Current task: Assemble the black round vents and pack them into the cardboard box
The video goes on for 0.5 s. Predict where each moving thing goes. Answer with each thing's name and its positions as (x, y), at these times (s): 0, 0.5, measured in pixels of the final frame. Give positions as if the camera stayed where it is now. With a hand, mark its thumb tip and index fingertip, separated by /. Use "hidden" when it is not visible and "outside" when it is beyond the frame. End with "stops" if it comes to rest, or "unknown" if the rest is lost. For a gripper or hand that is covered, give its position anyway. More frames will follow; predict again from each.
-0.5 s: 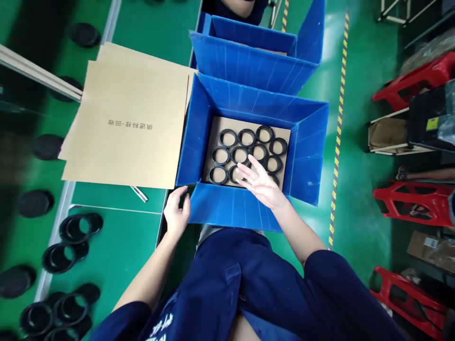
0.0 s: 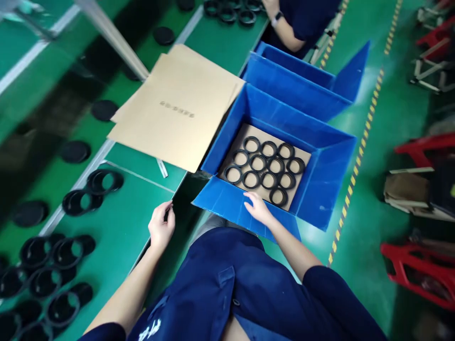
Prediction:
left hand: (175, 208)/(178, 202) (167, 277)/(165, 275)
right hand: (247, 201)/(244, 194) (215, 229)/(208, 223)

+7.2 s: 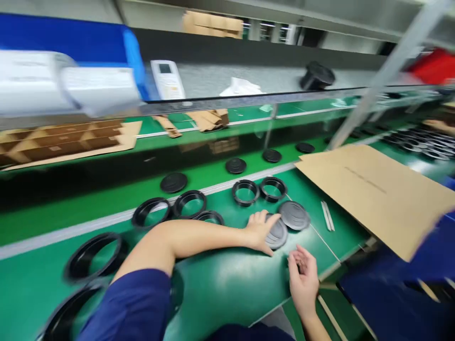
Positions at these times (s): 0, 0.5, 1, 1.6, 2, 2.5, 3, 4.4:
black round vent cover: (174, 182) (181, 179) (218, 178) (257, 263) (245, 278) (215, 273) (223, 269) (206, 226)
left hand: (280, 268)/(282, 217) (195, 174)/(180, 163) (220, 199)/(220, 159) (271, 295)/(255, 247) (202, 279)/(226, 248) (189, 261)/(209, 245) (201, 251)/(221, 249) (193, 267)/(207, 263)

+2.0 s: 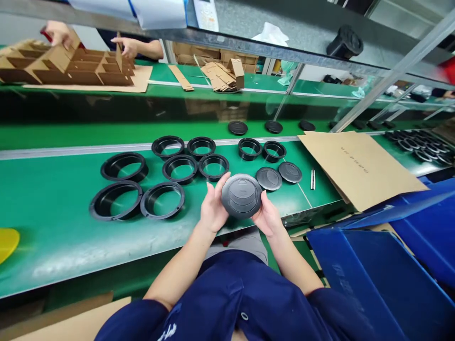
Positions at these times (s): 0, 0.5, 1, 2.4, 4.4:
black round vent cover: (241, 196) (218, 193) (225, 191) (212, 167) hidden
left hand: (214, 181)/(230, 175) (201, 178)/(216, 173) (210, 175)/(225, 176) (201, 189)/(212, 189) unknown
right hand: (262, 192)/(244, 196) (229, 189)/(219, 183) (247, 177)/(229, 182) (202, 183)/(208, 153) unknown

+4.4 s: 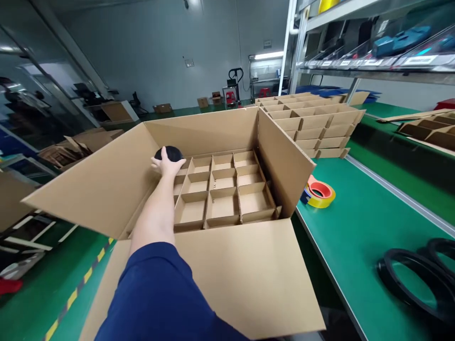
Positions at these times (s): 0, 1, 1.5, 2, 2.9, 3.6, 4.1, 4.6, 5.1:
black round vent cover: (168, 156) (181, 167) hidden hidden hidden hidden hidden hidden hidden
black flanged vent ring: (168, 160) (182, 169) hidden hidden hidden hidden hidden hidden hidden
left hand: (187, 160)/(165, 148) (199, 166)/(193, 164) unknown

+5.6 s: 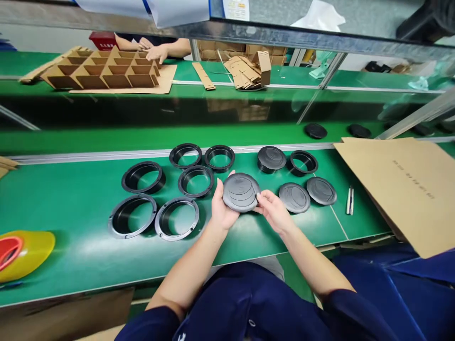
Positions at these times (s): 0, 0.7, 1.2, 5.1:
black round vent cover: (241, 192) (248, 202) (244, 203) hidden
left hand: (221, 179)/(235, 173) (231, 182)/(252, 181) (229, 183)/(247, 185) unknown
right hand: (259, 193)/(261, 197) (274, 192)/(254, 192) (249, 224)/(244, 199) (237, 191)/(236, 196)

